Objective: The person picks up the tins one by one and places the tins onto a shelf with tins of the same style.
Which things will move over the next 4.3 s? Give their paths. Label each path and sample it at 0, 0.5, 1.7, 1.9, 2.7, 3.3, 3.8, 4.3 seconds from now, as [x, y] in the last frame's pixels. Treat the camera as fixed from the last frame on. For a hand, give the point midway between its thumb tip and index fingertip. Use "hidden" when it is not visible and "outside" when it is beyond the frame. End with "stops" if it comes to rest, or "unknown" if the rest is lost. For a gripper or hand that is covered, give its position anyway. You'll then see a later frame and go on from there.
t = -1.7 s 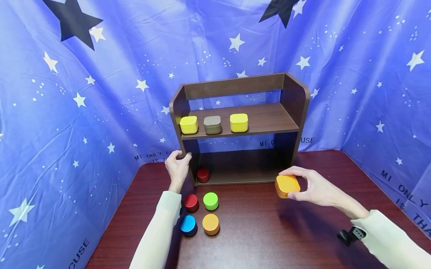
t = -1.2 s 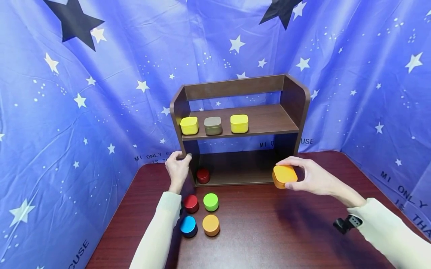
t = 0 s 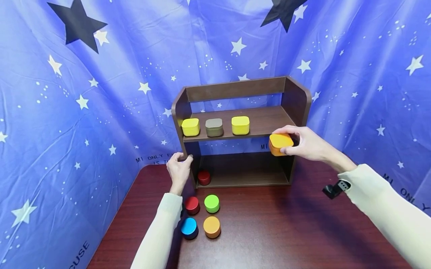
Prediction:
orange square tin: [281, 144] [279, 135] [270, 122] stops
right hand: [280, 142] [279, 132] [270, 118] [270, 119] [270, 120] [274, 115] [281, 124] [284, 145]

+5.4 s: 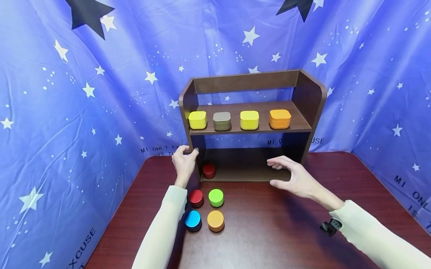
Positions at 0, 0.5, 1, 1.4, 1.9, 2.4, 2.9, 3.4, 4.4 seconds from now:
right hand: [272, 173] [258, 183] [247, 189] [241, 191] [234, 192] [228, 194] [223, 196] [219, 197] [219, 198]

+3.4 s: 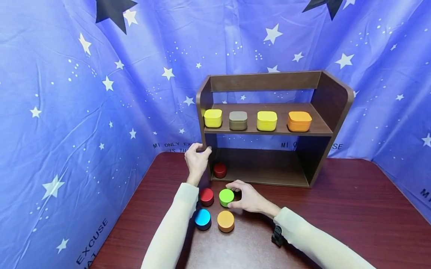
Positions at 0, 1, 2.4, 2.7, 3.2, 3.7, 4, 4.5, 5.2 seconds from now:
green round tin: [226, 197] [226, 197] [235, 177] [237, 173] stops
right hand: [230, 198] [229, 199] [238, 177] [239, 172] [242, 172] [242, 173] [243, 172] [247, 174] [249, 181]

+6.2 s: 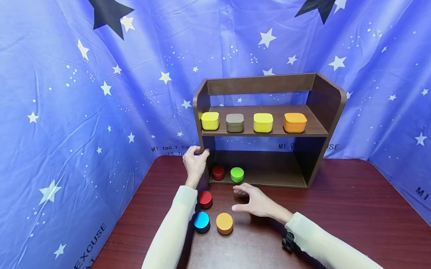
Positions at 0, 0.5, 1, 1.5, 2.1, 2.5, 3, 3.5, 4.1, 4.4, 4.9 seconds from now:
orange round tin: [224, 223] [224, 223] [224, 223] [224, 223] [224, 223] [224, 223] [224, 223] [225, 222] [228, 218] [232, 211] [239, 201]
right hand: [237, 199] [232, 208] [230, 215] [230, 220] [228, 223] [227, 225] [227, 226] [227, 225] [230, 220] [234, 213] [242, 203]

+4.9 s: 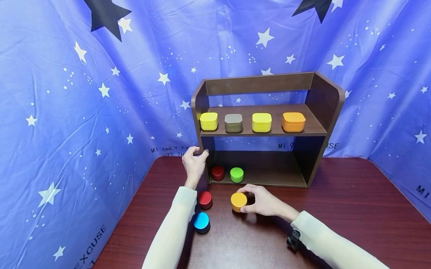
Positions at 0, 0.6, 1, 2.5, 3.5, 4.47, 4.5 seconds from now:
orange round tin: [239, 202] [248, 193] [252, 184] [258, 178] stops
right hand: [242, 204] [251, 194] [255, 187] [261, 178] [262, 177] [250, 180] [250, 180]

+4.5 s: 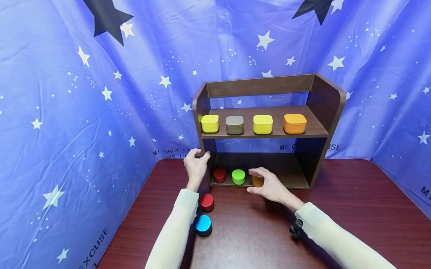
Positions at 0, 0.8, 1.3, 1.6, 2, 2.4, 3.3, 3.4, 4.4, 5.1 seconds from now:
red round tin: [207, 203] [207, 203] [207, 203] [207, 203] [207, 203] [207, 203] [206, 202] [206, 202] [207, 201] [216, 197]
right hand: [251, 182] [232, 195] [223, 202] [220, 204] [215, 207] [213, 204] [208, 203] [208, 203] [210, 202] [219, 198]

